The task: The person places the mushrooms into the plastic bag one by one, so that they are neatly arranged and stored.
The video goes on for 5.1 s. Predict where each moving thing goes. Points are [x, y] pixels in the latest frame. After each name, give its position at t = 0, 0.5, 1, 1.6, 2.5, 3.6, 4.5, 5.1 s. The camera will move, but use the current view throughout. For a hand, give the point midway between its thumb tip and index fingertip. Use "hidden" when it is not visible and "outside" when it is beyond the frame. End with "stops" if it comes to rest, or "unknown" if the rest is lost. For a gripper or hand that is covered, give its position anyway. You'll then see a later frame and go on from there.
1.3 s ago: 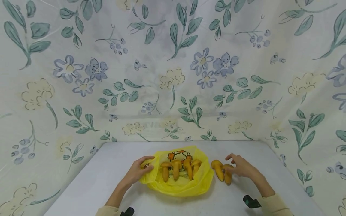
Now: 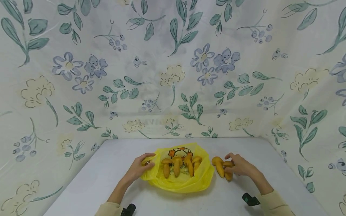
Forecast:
orange-yellow mushroom: [228, 170] [230, 171] [232, 170] [232, 169] [236, 167] [236, 168] [236, 167] [236, 165]

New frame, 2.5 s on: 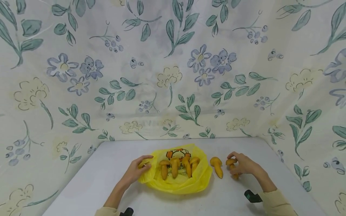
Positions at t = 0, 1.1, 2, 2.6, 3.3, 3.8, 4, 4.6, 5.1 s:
orange-yellow mushroom: [233, 167] [233, 169] [233, 168] [233, 166] [231, 163] [229, 162] [229, 161] [226, 160] [224, 159]
right hand: [219, 165] [219, 167] [219, 166] [220, 163] [218, 161] [216, 160] [216, 159] [214, 157] [211, 156]

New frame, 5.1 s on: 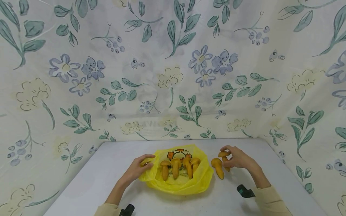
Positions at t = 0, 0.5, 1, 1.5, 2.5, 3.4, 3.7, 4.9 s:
orange-yellow mushroom: [225, 160] [222, 159] [218, 158] [213, 157] [203, 155] [191, 156] [185, 158] [172, 162]
right hand: [212, 157] [210, 157] [205, 158] [200, 156] [191, 153] [179, 155] [173, 156] [160, 160]

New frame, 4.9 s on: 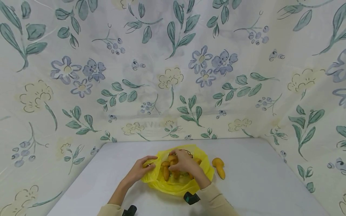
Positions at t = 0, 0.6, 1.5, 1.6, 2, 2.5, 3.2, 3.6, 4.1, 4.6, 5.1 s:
orange-yellow mushroom: [173, 162] [169, 164] [169, 166] stops
right hand: [161, 160] [158, 162] [159, 162] [159, 162] [162, 161] [168, 160] [177, 158] [182, 158] [188, 156] [195, 154] [200, 156]

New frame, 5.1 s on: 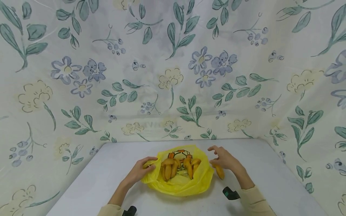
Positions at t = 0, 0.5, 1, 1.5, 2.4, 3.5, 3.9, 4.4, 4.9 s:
orange-yellow mushroom: [219, 171] [219, 171] [219, 171] [218, 168] [218, 168] [219, 168] [219, 167] [219, 164] [219, 160]
right hand: [200, 156] [203, 159] [205, 161] [205, 163] [206, 165] [206, 165] [206, 164] [207, 160] [206, 157]

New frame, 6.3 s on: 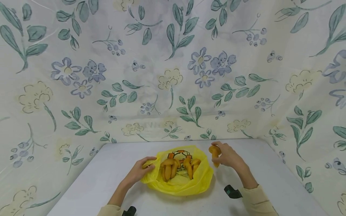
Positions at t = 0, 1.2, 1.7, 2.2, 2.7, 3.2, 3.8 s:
orange-yellow mushroom: [215, 155] [203, 153] [198, 154] [196, 154] [193, 154] [189, 156] [185, 159]
right hand: [203, 152] [190, 150] [186, 152] [184, 153] [181, 152] [177, 154] [173, 156]

